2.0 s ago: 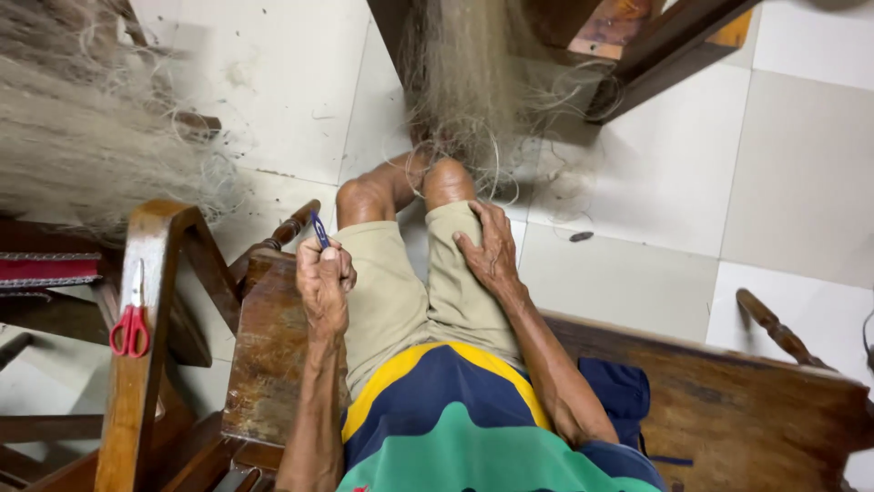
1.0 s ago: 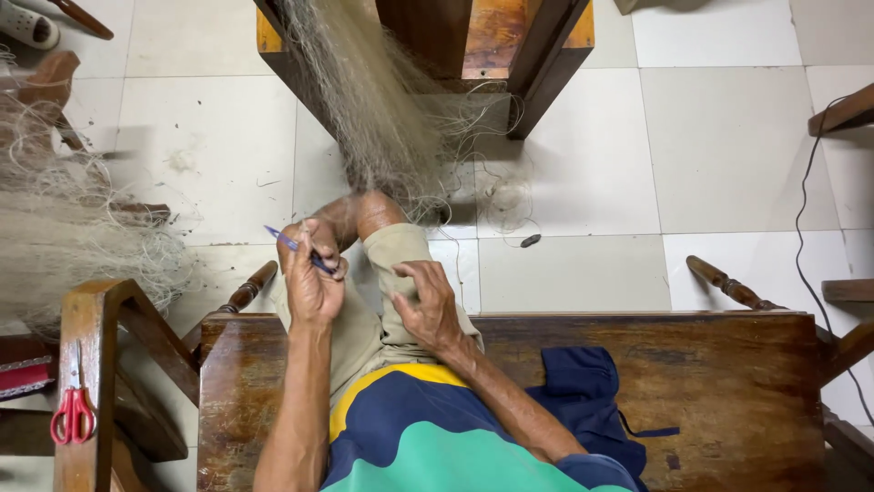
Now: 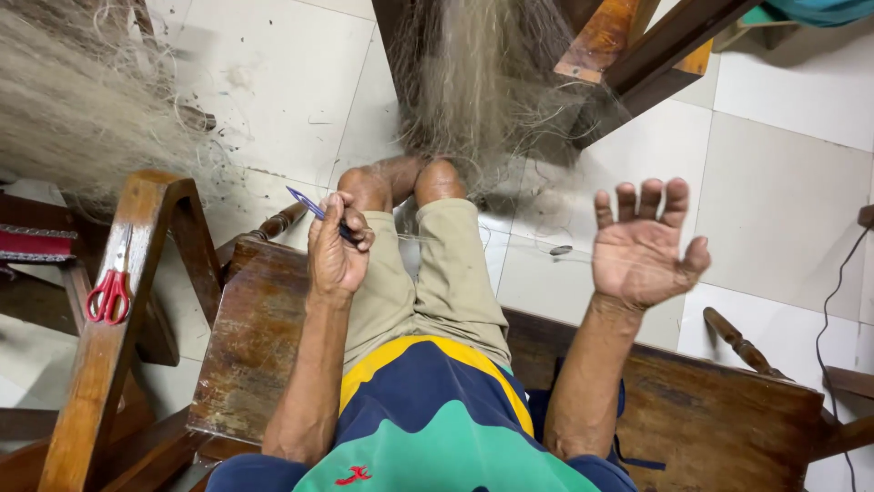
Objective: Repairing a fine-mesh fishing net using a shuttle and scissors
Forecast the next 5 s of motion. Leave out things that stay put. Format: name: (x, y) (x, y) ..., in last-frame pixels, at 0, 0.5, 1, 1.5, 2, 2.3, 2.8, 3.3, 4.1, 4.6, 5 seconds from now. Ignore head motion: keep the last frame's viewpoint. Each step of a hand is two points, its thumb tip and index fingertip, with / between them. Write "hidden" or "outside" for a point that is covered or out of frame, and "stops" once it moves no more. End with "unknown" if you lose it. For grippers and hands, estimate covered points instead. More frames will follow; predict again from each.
blue plastic netting shuttle: (324, 216) (313, 223) (317, 238) (286, 216) (263, 232) (277, 241) (277, 242) (295, 246) (296, 235) (302, 237) (306, 236)
strand of clear fishing line: (481, 243) (474, 252) (487, 255) (471, 257) (488, 254) (464, 247) (432, 263) (454, 255) (454, 245) (460, 258) (463, 272)
left hand: (335, 195)/(347, 196) (321, 205)/(329, 213) (332, 222)/(331, 229) (283, 194)/(292, 196) (268, 208)/(288, 205) (292, 218)/(299, 216) (288, 219)/(295, 222) (315, 230)/(317, 234) (307, 216)/(310, 217) (314, 221)/(321, 221) (317, 222)/(328, 217)
right hand: (713, 240)/(685, 175) (755, 274)/(734, 228) (738, 279)/(675, 227) (723, 309)/(644, 242) (717, 280)/(642, 228) (695, 273)/(625, 220) (632, 225)/(575, 206) (613, 218)/(607, 219) (631, 208)/(620, 203) (638, 244)/(609, 208) (623, 232)/(590, 198)

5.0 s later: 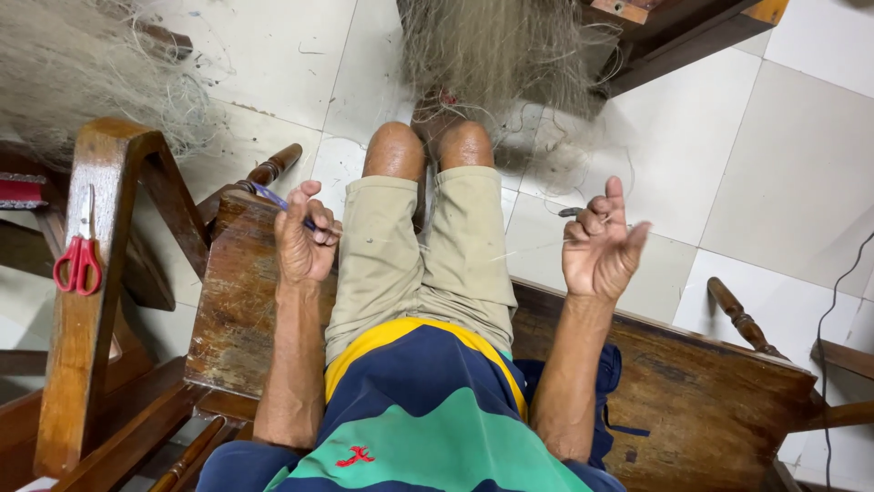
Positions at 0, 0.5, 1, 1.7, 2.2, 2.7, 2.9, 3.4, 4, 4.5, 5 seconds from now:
blue plastic netting shuttle: (288, 206) (301, 204) (286, 184) (317, 183) (325, 193) (342, 198) (354, 208) (320, 206) (305, 187) (353, 161) (330, 170)
strand of clear fishing line: (464, 257) (446, 244) (459, 209) (475, 194) (492, 218) (524, 208) (515, 223) (498, 232) (469, 232) (472, 249) (467, 244)
left hand: (300, 192)/(314, 184) (334, 190)/(338, 186) (308, 162)/(310, 165) (336, 165)/(341, 165) (341, 175)/(347, 181) (361, 183)/(366, 189) (372, 193)/(379, 199) (341, 189)/(345, 192) (323, 171)/(327, 175) (374, 150)/(376, 156) (353, 157)/(352, 162)
right hand: (650, 224)/(616, 177) (561, 176)/(561, 170) (637, 157)/(634, 155) (653, 152)/(645, 159) (679, 170)/(680, 173) (718, 177)/(724, 180) (708, 192)/(711, 193) (689, 216)/(683, 211) (628, 224)/(624, 214) (634, 218)/(614, 199) (593, 212)/(595, 217)

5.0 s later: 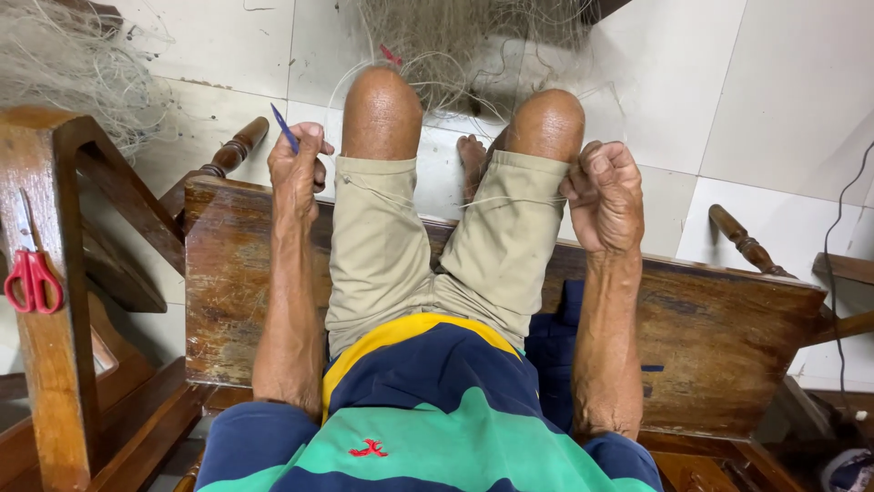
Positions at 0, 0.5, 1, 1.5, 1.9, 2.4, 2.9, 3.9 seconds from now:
blue plastic netting shuttle: (294, 142) (211, 162) (442, 189) (450, 204) (447, 198) (484, 206) (476, 236) (527, 138)
strand of clear fishing line: (457, 206) (451, 218) (498, 205) (507, 202) (504, 206) (527, 193) (532, 215) (489, 220)
left hand: (317, 124)/(317, 130) (231, 144)/(225, 136) (467, 200)/(456, 166) (471, 213)/(478, 205) (467, 197)/(474, 182) (481, 209)/(489, 207) (467, 230)/(485, 238) (522, 150)/(527, 149)
right hand: (593, 152)/(595, 156) (591, 152)/(583, 151) (586, 152)/(580, 152) (577, 154)/(573, 146) (574, 164)/(576, 143) (580, 170)/(588, 142) (578, 178)/(583, 153) (591, 187)/(596, 176)

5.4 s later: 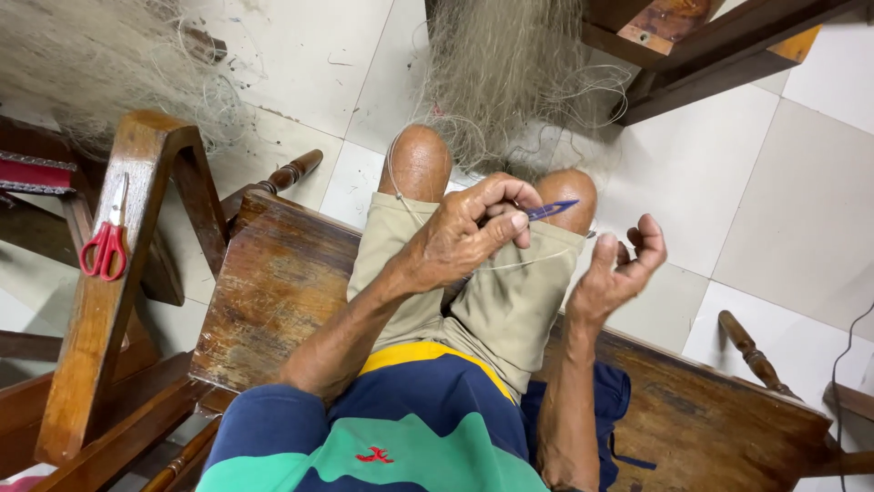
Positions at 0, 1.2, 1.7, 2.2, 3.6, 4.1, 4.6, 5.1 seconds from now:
blue plastic netting shuttle: (527, 216) (551, 225) (535, 206) (528, 197) (515, 176) (525, 198) (528, 208) (530, 212)
left hand: (525, 216)/(539, 203) (519, 242)/(532, 230) (531, 223)/(535, 222) (519, 212)/(526, 201) (511, 191)/(520, 190) (519, 212)/(527, 211) (522, 224)/(528, 218) (522, 230)/(529, 224)
right hand: (608, 233)/(650, 220) (575, 213)/(568, 209) (617, 242)/(579, 183) (548, 209)/(551, 211) (581, 244)/(575, 246) (588, 206)/(578, 194) (565, 183)/(571, 185) (577, 188)/(582, 197)

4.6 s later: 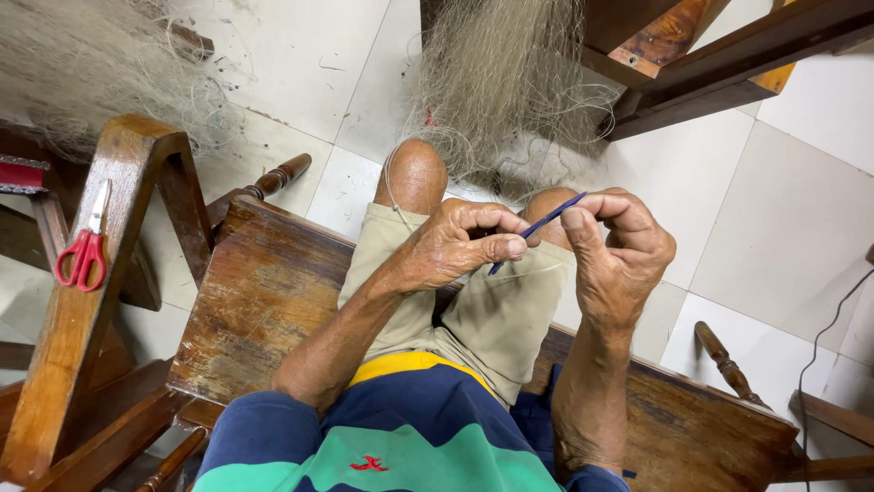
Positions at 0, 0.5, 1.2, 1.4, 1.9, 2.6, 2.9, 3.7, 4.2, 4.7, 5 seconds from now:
blue plastic netting shuttle: (533, 228) (535, 233) (538, 235) (538, 231) (537, 225) (522, 198) (524, 204) (508, 214) stops
strand of clear fishing line: (530, 273) (535, 272) (521, 273) (525, 273) (516, 273) (503, 274) (494, 273) (513, 273) stops
left hand: (526, 244)/(532, 238) (527, 251)/(533, 244) (529, 251)/(536, 241) (529, 248)/(537, 242) (527, 249)/(531, 235) (522, 219)/(525, 212) (526, 229)/(523, 216) (519, 232)/(519, 214) (523, 239)/(526, 221) (517, 240)/(524, 223) (515, 228)/(524, 216)
right hand: (570, 206)/(576, 207) (583, 212)/(587, 220) (555, 255)/(557, 260) (572, 266)/(567, 259) (541, 239)/(549, 232) (514, 270)/(528, 237) (510, 248)/(522, 239) (553, 253)/(553, 238) (535, 262)/(543, 254) (540, 257)/(543, 257) (548, 263)/(548, 264)

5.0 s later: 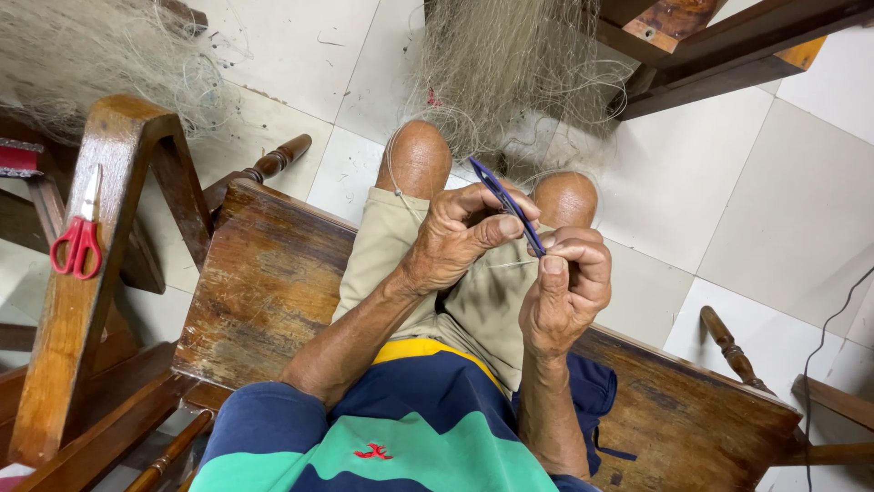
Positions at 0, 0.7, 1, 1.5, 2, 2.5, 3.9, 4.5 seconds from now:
blue plastic netting shuttle: (512, 206) (511, 189) (511, 189) (518, 204) (535, 245) (536, 220) (536, 211) (506, 177)
strand of clear fishing line: (513, 264) (508, 263) (517, 262) (531, 260) (554, 254) (552, 254) (537, 251) (511, 262)
left hand: (522, 219)/(532, 206) (521, 204)/(525, 198) (518, 201)/(520, 198) (523, 222)/(522, 220) (516, 259)/(523, 255) (528, 238)/(535, 237) (536, 232)/(538, 230) (509, 183)/(512, 185)
right hand: (556, 255)/(555, 255) (566, 270)/(562, 269) (603, 253)/(600, 249) (640, 259)/(639, 255) (703, 246)/(692, 248) (579, 335)/(587, 335) (536, 301)/(543, 295) (550, 309)/(551, 305)

